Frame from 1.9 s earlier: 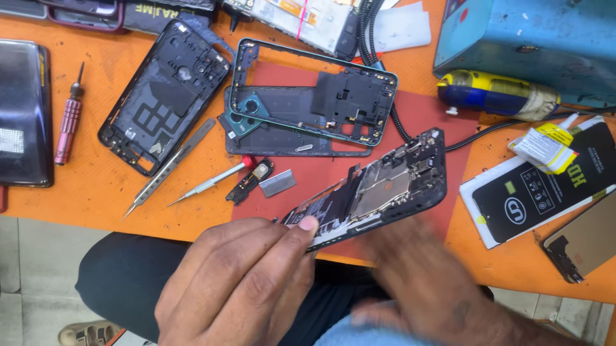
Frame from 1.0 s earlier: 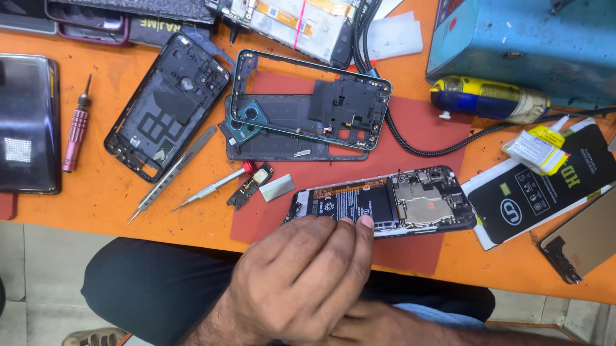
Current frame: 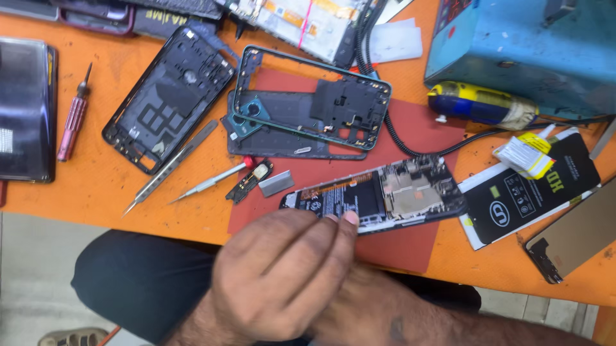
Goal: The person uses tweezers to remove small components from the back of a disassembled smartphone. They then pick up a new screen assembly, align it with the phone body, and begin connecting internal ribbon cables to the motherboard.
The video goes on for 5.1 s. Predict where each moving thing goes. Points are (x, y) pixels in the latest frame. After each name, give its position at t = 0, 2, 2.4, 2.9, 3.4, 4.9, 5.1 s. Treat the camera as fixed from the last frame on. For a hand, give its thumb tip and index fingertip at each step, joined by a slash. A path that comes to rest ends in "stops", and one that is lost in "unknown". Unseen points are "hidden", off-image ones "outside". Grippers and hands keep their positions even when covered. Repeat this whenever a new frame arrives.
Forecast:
open phone body with battery and motherboard: (373, 200) (360, 217) (360, 217) (360, 217) (366, 225) (377, 231) (380, 228)
new screen assembly with black front and gold back: (531, 190) (551, 276) (461, 227) (414, 227) (137, 187) (208, 187) (241, 207)
left hand: (336, 252)/(348, 218) (408, 277)/(398, 215) (405, 260)/(410, 249) (370, 289)/(395, 237) (162, 295)/(217, 155) (213, 271)/(248, 160) (241, 274)/(265, 165)
right hand: (311, 316)/(304, 271) outside/(592, 174) (527, 202)/(468, 152) (452, 172)/(424, 150) (374, 256)/(359, 190) (423, 231)/(359, 229) (430, 248)/(361, 248)

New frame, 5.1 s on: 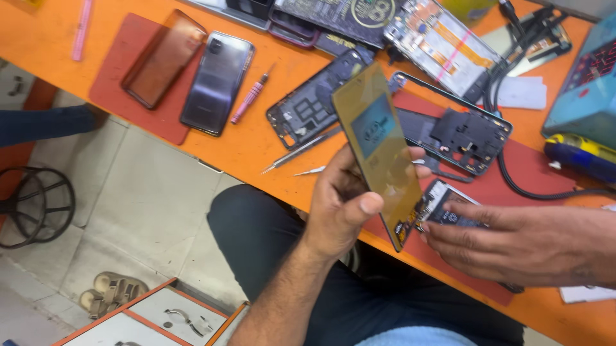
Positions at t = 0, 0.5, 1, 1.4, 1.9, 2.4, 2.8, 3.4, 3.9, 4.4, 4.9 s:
open phone body with battery and motherboard: (464, 229) (461, 229) (468, 223) (459, 250) (561, 216) (590, 194) (560, 185) (558, 184) (551, 186) stops
new screen assembly with black front and gold back: (379, 154) (382, 152) (358, 130) (337, 125) (335, 122) (422, 146) (451, 171) (468, 178) (465, 178) (461, 177) (458, 177)
left hand: (375, 199)/(392, 137) (373, 200)/(391, 138) (359, 188)/(378, 119) (339, 184)/(366, 119) (346, 189)/(368, 119) (419, 216)/(427, 139) (427, 216)/(462, 167) (440, 219)/(470, 174) (439, 214)/(471, 175) (436, 219)/(465, 174) (449, 220)/(455, 162)
right hand: (503, 269)/(434, 247) (497, 265)/(443, 244) (503, 257)/(441, 246) (473, 260)/(430, 243) (513, 262)/(513, 177) (597, 248)/(553, 161) (591, 224)/(514, 155) (603, 215)/(525, 152) (598, 218)/(520, 154) (600, 215)/(512, 151) (579, 228)/(505, 163)

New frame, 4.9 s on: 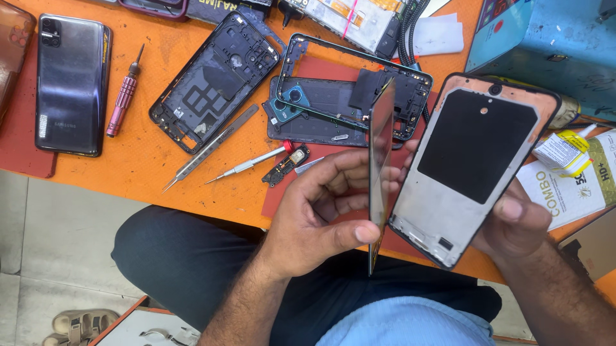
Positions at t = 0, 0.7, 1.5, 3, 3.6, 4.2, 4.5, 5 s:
open phone body with battery and motherboard: (470, 168) (444, 174) (463, 164) (457, 182) (460, 196) (478, 192) (486, 184) (479, 175)
new screen assembly with black front and gold back: (380, 175) (400, 170) (420, 163) (456, 178) (458, 193) (478, 189) (491, 184) (487, 179)
left hand: (374, 230)/(378, 154) (396, 220)/(386, 151) (426, 223)/(389, 148) (454, 248)/(414, 169) (450, 255)/(421, 186) (435, 253)/(399, 178) (412, 256)/(390, 211) (422, 250)/(396, 224)
right hand: (504, 204)/(433, 137) (460, 219)/(432, 176) (461, 206)/(433, 167) (486, 213)/(439, 152) (495, 186)/(437, 162) (494, 171)/(471, 151) (531, 164)/(483, 153) (523, 168)/(482, 164)

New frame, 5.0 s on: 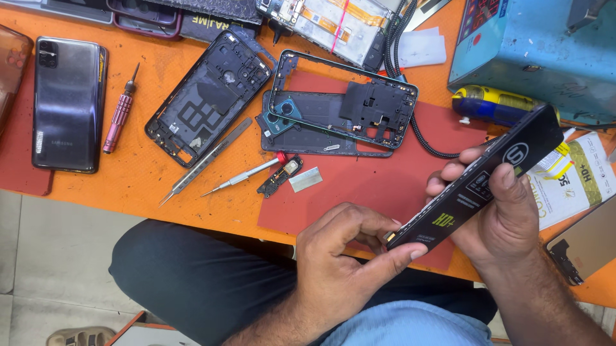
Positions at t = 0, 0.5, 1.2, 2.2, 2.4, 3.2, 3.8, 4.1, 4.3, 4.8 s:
open phone body with battery and motherboard: (470, 179) (486, 183) (480, 264) (396, 240) (393, 237) (387, 229) stops
new screen assembly with black front and gold back: (476, 183) (491, 187) hidden hidden hidden hidden hidden hidden hidden hidden
left hand: (418, 253)/(392, 229) (423, 270)/(405, 233) (390, 222)/(366, 189) (384, 224)/(363, 188) (382, 218)/(359, 181) (377, 213)/(355, 166) (371, 211)/(358, 169) (371, 203)/(361, 166) (369, 195)/(367, 164) (367, 200)/(369, 173)
right hand: (511, 170)/(472, 168) (534, 176)/(495, 181) (502, 294)/(468, 277) (428, 237)/(438, 209) (402, 250)/(409, 219) (397, 230)/(404, 200) (393, 189)/(400, 172) (394, 192)/(397, 165) (395, 190)/(398, 173) (388, 213)/(391, 195)

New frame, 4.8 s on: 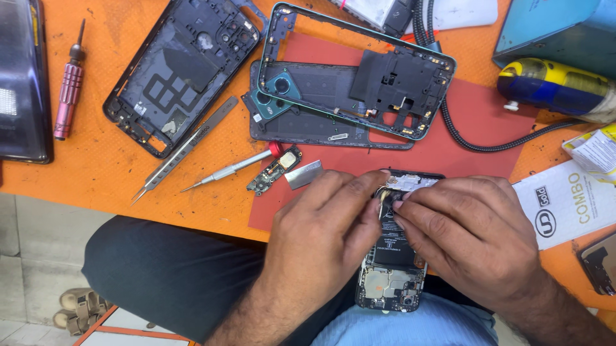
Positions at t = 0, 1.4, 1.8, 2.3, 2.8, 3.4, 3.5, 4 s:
open phone body with battery and motherboard: (397, 242) (394, 243) (394, 245) (392, 244) (397, 242) (403, 239) (403, 238) (409, 233)
left hand: (375, 210)/(381, 178) (373, 206)/(373, 177) (370, 206)/(372, 177) (370, 217)/(378, 187) (370, 208)/(370, 187) (378, 200)/(380, 179) (378, 201)/(382, 179) (377, 213)/(386, 181)
right hand: (399, 222)/(406, 205) (414, 191)/(415, 177) (415, 189)/(416, 171) (401, 215)/(400, 193) (401, 218)/(396, 195) (398, 227)/(393, 204) (398, 228)/(392, 205) (408, 231)/(395, 203)

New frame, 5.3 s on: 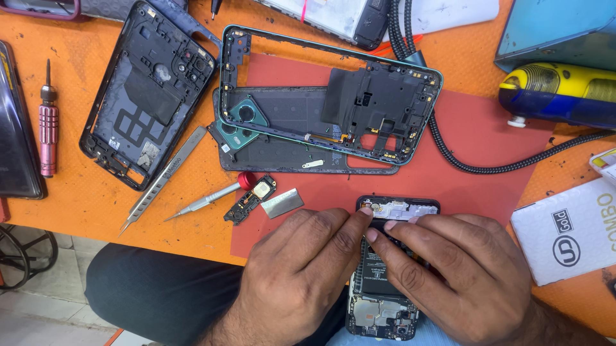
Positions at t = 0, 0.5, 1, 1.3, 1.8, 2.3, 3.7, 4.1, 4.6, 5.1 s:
open phone body with battery and motherboard: (390, 269) (390, 269) (391, 268) (390, 269) (390, 273) (390, 269) (388, 263) (406, 274) (426, 265) (432, 266)
left hand: (358, 245)/(362, 213) (350, 259)/(360, 206) (360, 261)/(362, 206) (363, 255)/(362, 206) (339, 257)/(358, 220) (342, 254)/(361, 215) (367, 302)/(336, 275) (385, 295)/(378, 262) (381, 292)/(374, 259) (388, 302)/(376, 259)
right hand: (389, 257)/(377, 236) (395, 257)/(381, 237) (395, 256)/(383, 238) (393, 257)/(386, 240) (389, 257)/(376, 238) (387, 258)/(376, 235) (390, 238)/(387, 222) (415, 262)/(459, 226) (444, 238)/(433, 207) (441, 242)/(444, 204)

